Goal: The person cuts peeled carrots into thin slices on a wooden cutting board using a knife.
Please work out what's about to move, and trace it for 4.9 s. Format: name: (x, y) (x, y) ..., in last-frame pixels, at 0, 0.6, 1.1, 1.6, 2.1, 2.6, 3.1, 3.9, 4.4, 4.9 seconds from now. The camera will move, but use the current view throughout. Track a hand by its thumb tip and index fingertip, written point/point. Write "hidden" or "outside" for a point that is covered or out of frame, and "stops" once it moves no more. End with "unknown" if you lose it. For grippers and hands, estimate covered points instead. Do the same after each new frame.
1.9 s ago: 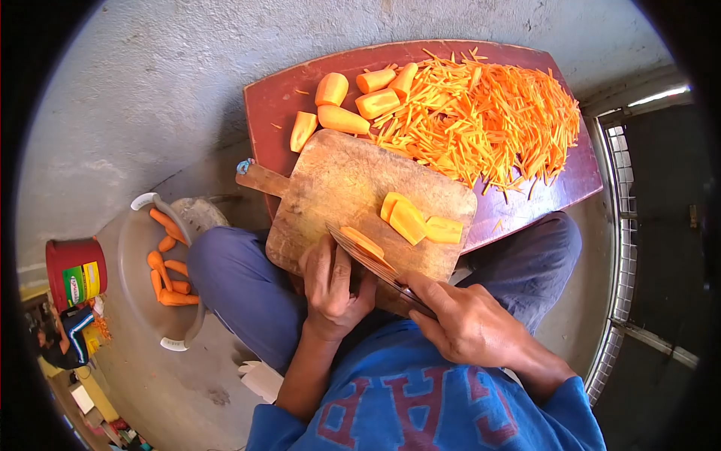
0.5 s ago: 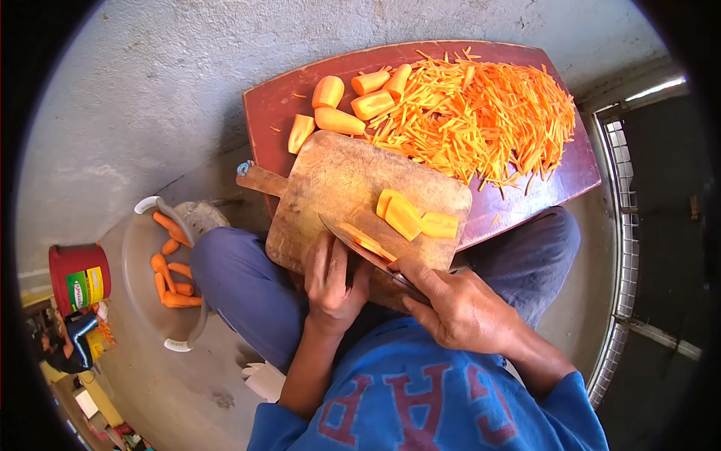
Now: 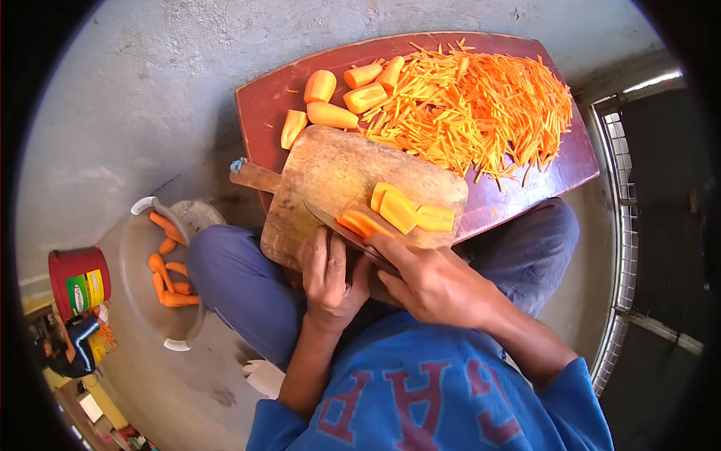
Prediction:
kitchen knife with dark blade: (358, 242) (384, 247) (373, 252) (378, 231) (387, 247) (380, 252) (374, 252) (380, 228) (396, 228) (412, 211)
peeled carrot piece: (348, 233) (353, 236) (349, 235) (356, 235) (356, 235) (354, 236) (354, 237) (362, 238) (357, 244) (355, 241)
left hand: (363, 252)/(338, 228) (372, 251)/(340, 225) (363, 251)/(339, 227) (371, 249)/(345, 221) (370, 249)/(341, 221) (369, 249)/(341, 224) (366, 250)/(338, 225) (375, 252)/(353, 223) (370, 256)/(342, 225) (370, 252)/(349, 231)
right hand: (390, 282)/(374, 241) (416, 294)/(403, 246) (407, 297)/(390, 245) (404, 264)/(394, 228) (421, 292)/(408, 247) (412, 298)/(400, 253) (406, 294)/(389, 245) (399, 255)/(384, 236) (417, 258)/(409, 226) (432, 251)/(424, 219)

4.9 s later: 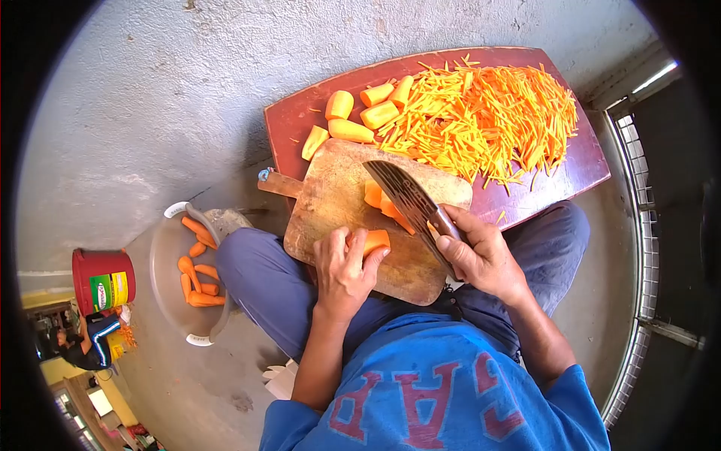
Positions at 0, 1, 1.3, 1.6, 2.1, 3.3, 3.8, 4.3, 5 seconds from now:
kitchen knife with dark blade: (418, 210) (459, 199) (472, 255) (480, 238) (454, 178) (444, 259) (427, 259) (409, 272) (412, 247)
peeled carrot piece: (371, 241) (376, 239) (377, 237) (379, 234) hidden (358, 255) (363, 229) (359, 246) (363, 236)
bunch of flat carrot slices: (389, 203) (389, 203) (399, 211) (401, 211) (393, 189) (376, 172) stops
left hand: (384, 252)/(365, 232) (393, 221)/(387, 202) (398, 242)/(385, 189) (402, 239)/(388, 188) (392, 223)/(378, 180) (358, 275)/(361, 232) (368, 241)/(359, 225) (363, 257)/(348, 233) (366, 246)/(348, 223)
right hand: (437, 244)/(430, 218) (480, 226)/(459, 206) (501, 288)/(487, 254) (520, 256)/(497, 231) (491, 180)/(463, 165) (474, 286)/(463, 256) (449, 291)/(443, 260) (438, 295)/(426, 263) (431, 284)/(426, 241)

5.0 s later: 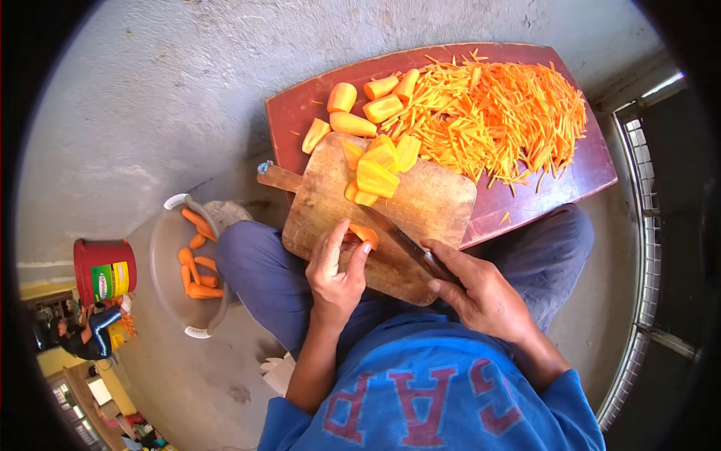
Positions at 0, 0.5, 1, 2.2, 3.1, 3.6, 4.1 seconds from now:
kitchen knife with dark blade: (412, 248) (411, 265) (399, 245) (402, 249) (384, 246) (393, 244) (392, 248)
right hand: (430, 287)/(427, 243) (433, 308)/(423, 258) (424, 287)/(413, 245) (428, 288)/(417, 245) (405, 279)/(396, 246) (425, 289)/(411, 234) (421, 294)/(405, 241)

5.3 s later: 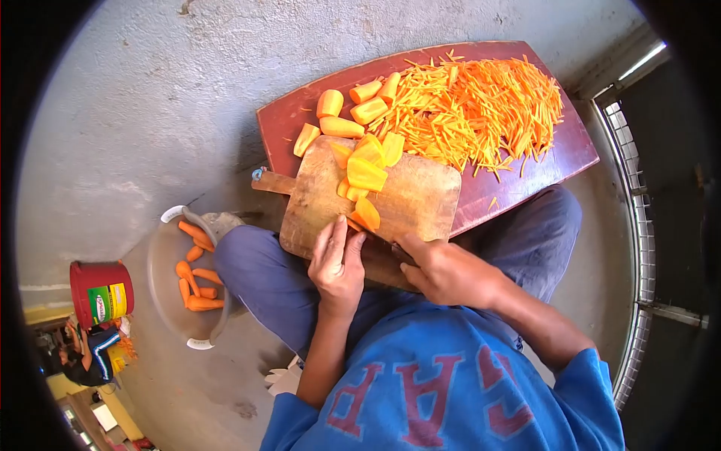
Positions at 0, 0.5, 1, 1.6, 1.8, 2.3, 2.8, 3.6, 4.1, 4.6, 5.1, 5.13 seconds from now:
kitchen knife with dark blade: (385, 245) (417, 206) (442, 212) (409, 208) (411, 191) (432, 229) (435, 224) (417, 246) (420, 242) (427, 251) (398, 229) (400, 229)
peeled carrot piece: (355, 224) (359, 219) (350, 182) (345, 161) (337, 153) stops
thick peeled carrot chunk: (329, 105) (329, 105) (329, 105) (329, 105) (329, 105) (332, 99) (358, 197) (375, 237) stops
left hand: (358, 234)/(342, 214) (369, 230)/(350, 204) (357, 196)/(355, 173) (347, 181)/(341, 159) (335, 150)/(326, 132) (339, 101)/(323, 81) (362, 211)/(343, 176) (381, 249)/(370, 230) (383, 248)/(379, 229) stops
right hand: (409, 275)/(396, 242) (445, 242)/(434, 218) (464, 243)/(459, 220) (441, 231)/(421, 209) (439, 216)/(422, 188) (450, 257)/(440, 235) (454, 255)/(441, 234) (433, 275)/(422, 248) (446, 277)/(437, 241) (459, 291)/(447, 250) (425, 265)/(413, 230) (430, 268)/(417, 231)

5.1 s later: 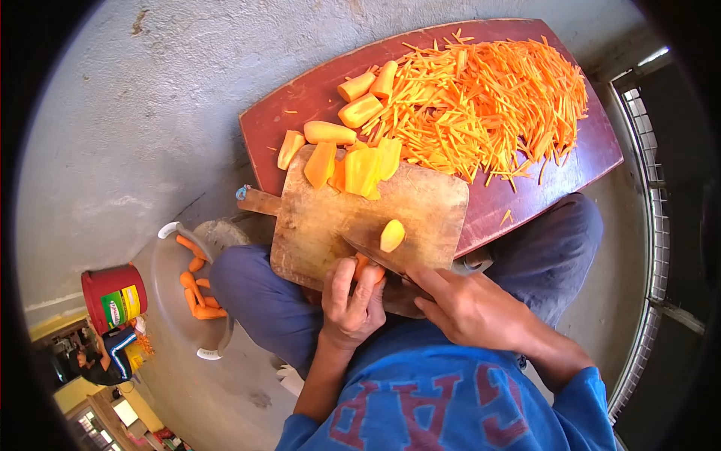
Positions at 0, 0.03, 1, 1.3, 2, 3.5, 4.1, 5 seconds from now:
kitchen knife with dark blade: (392, 267) (394, 268) (413, 289) (406, 298) (407, 296) (370, 269) (399, 301) (393, 298)
thick peeled carrot chunk: (368, 268) (368, 268) (364, 269) (362, 269) (362, 274) (357, 274) stops
left hand: (376, 276)/(373, 263) (376, 276)/(373, 263) (373, 277)/(369, 264) (370, 280)/(367, 261) (374, 279)/(367, 267) (368, 279)/(366, 268) (365, 281)/(361, 271) (367, 282)/(361, 273)
right hand: (422, 309)/(410, 268) (427, 313)/(414, 272) (446, 332)/(432, 287) (445, 342)/(429, 300) (448, 339)/(432, 298) (403, 304)/(386, 267) (436, 341)/(420, 301) (436, 339)/(418, 298)

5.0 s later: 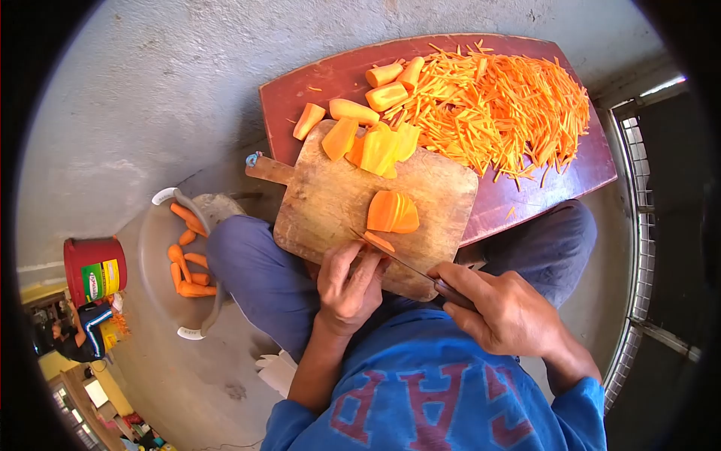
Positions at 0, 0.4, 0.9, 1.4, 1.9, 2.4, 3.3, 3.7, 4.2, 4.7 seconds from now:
kitchen knife with dark blade: (413, 269) (401, 269) (406, 258) (403, 276) (391, 275) (378, 250) (407, 277) (381, 262) (404, 267) (402, 279)
left hand: (380, 257)/(380, 245) (375, 258)/(376, 246) (379, 259)/(375, 245) (372, 259)/(370, 247) (360, 263)/(365, 250) (372, 258)/(374, 250) (365, 262)/(369, 253) (364, 264)/(369, 254) (367, 259)/(371, 250) (369, 262)/(369, 253)
right hand: (454, 313)/(439, 270) (434, 310)/(420, 263) (441, 301)/(427, 258) (440, 317)/(425, 272) (430, 315)/(413, 273) (404, 281)/(392, 246) (441, 317)/(428, 273) (409, 293)/(396, 260) (439, 308)/(426, 269) (439, 320)/(424, 278)

